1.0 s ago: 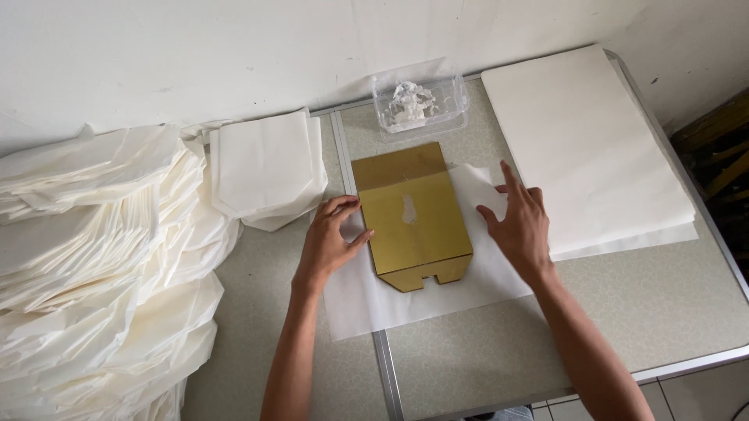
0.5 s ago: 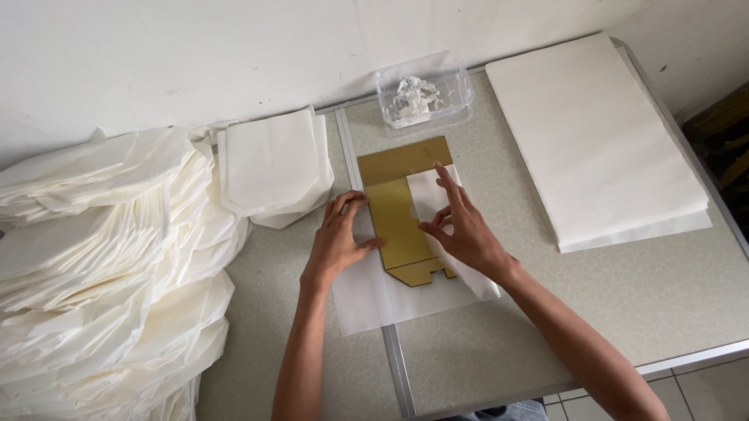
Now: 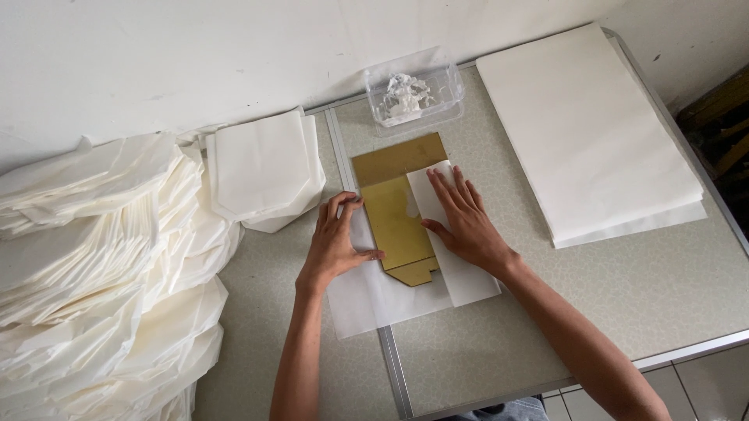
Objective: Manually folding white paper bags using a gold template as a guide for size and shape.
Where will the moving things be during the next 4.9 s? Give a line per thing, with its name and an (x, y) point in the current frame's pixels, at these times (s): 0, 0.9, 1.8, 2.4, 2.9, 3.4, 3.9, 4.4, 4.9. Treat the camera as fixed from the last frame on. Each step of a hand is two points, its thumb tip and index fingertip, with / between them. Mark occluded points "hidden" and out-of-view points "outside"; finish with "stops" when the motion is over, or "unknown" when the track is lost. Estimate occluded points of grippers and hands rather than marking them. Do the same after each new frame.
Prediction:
left hand: (388, 259)/(363, 203) (388, 258)/(365, 204) (426, 197)/(440, 178) (457, 194)/(450, 164) (453, 195)/(451, 167) (447, 198)/(430, 174) (532, 313)/(486, 247) (522, 330)/(526, 310) (437, 232)/(413, 183)
right hand: (419, 222)/(427, 173) (421, 227)/(412, 191) (445, 176)/(498, 115) (463, 254)/(488, 167) (480, 303)/(487, 203) (444, 190)/(449, 128) (445, 190)/(439, 130) (446, 189)/(440, 132) (441, 184)/(441, 153)

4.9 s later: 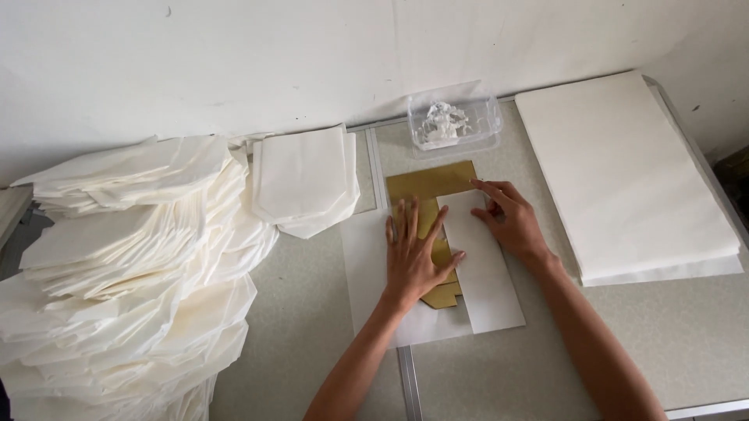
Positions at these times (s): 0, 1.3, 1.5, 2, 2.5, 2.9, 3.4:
left hand: (466, 256)/(446, 206) (464, 254)/(448, 211) (463, 253)/(448, 211) (465, 253)/(448, 210) (468, 256)/(437, 210) (467, 255)/(426, 207) (468, 254)/(427, 207)
right hand: (472, 210)/(475, 181) (440, 155)/(435, 138) (449, 153)/(439, 130) (471, 156)/(462, 140) (458, 210)/(448, 200) (458, 206)/(442, 203) (461, 205)/(444, 200)

